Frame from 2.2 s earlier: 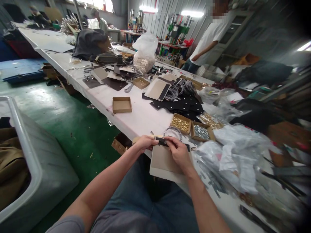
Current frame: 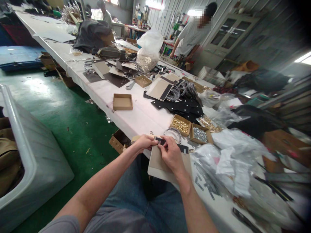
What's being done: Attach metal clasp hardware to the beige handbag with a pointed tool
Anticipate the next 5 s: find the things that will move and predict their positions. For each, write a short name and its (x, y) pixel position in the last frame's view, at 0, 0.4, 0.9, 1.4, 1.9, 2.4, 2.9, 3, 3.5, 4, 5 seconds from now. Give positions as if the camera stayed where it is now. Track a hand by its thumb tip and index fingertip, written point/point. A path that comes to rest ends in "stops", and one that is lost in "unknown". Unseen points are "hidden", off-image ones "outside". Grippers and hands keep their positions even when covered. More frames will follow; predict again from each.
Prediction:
beige handbag with black trim: (168, 162) (168, 161) (169, 162) (170, 163) (169, 163) (168, 163) (169, 162) (169, 162) (169, 162) (169, 162) (178, 163)
right hand: (162, 145)/(160, 138) (161, 145)/(158, 139) (161, 145)/(159, 140) (162, 146)/(160, 142) (162, 145)/(160, 141) (161, 145)/(159, 140) (162, 145)/(160, 140) (162, 145)/(160, 141) (162, 145)/(160, 141) (161, 145)/(159, 141) (204, 162)/(204, 155)

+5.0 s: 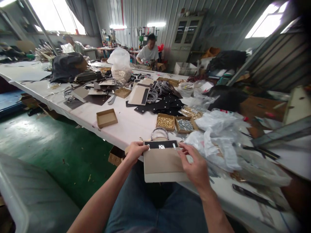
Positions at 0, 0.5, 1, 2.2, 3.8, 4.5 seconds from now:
beige handbag with black trim: (164, 161) (165, 161) (165, 161) (167, 161) (159, 149) (168, 161)
black-handled pointed tool: (254, 196) (252, 196) hidden (164, 142) (165, 141) (172, 156)
left hand: (150, 147)/(149, 148) (150, 147)/(150, 147) (150, 147)/(150, 147) (153, 149)/(153, 152) (155, 148)/(153, 152) (153, 152)/(152, 154)
right hand: (182, 152)/(181, 145) (238, 195)/(239, 186) unknown

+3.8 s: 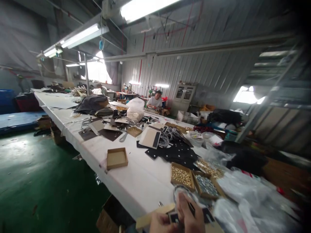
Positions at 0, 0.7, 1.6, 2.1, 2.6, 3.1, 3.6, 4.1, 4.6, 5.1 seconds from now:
beige handbag with black trim: (187, 223) outside outside outside outside outside outside outside outside outside
black-handled pointed tool: (190, 208) outside (166, 232) (160, 219) (168, 210) (161, 203) (159, 205) (158, 209) (173, 221) (164, 218)
left hand: (183, 222)/(178, 227) (175, 226)/(173, 230) (173, 227)/(171, 232) (170, 229)/(172, 232) (172, 228)/(174, 228) stops
right hand: (178, 194)/(181, 210) (206, 224)/outside (176, 218)/outside (171, 198)/(171, 219) (172, 174)/(180, 193) (159, 172)/(168, 186) (157, 174)/(164, 186) (162, 182)/(168, 201) (185, 196)/(190, 219) (172, 196)/(174, 217)

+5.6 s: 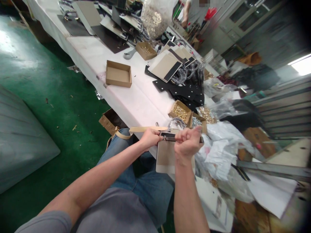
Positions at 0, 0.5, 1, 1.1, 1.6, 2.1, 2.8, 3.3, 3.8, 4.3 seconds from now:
beige handbag with black trim: (173, 155) (175, 155) (176, 154) (177, 154) (182, 157) (184, 159) (184, 155) (186, 164) (181, 157) (180, 157)
black-handled pointed tool: (182, 139) (180, 140) (179, 136) (193, 137) (209, 147) (210, 148) (211, 152) (211, 158) (209, 157) (207, 152)
left hand: (165, 140)/(165, 140) (165, 139)/(165, 141) (166, 138)/(165, 141) (167, 138)/(166, 140) (176, 140)/(172, 140) (179, 142)/(174, 140) (178, 136)/(180, 132) (178, 140)/(176, 142) (165, 140)/(171, 129) (167, 139)/(170, 133)
right hand: (199, 127)/(188, 142) (187, 127)/(176, 139) (198, 123)/(186, 137) (215, 124)/(201, 135) (203, 144)/(198, 146) (200, 146)/(205, 152) (205, 148)/(205, 146) (205, 155)/(200, 147) (203, 152)/(199, 147) (199, 148)/(198, 149)

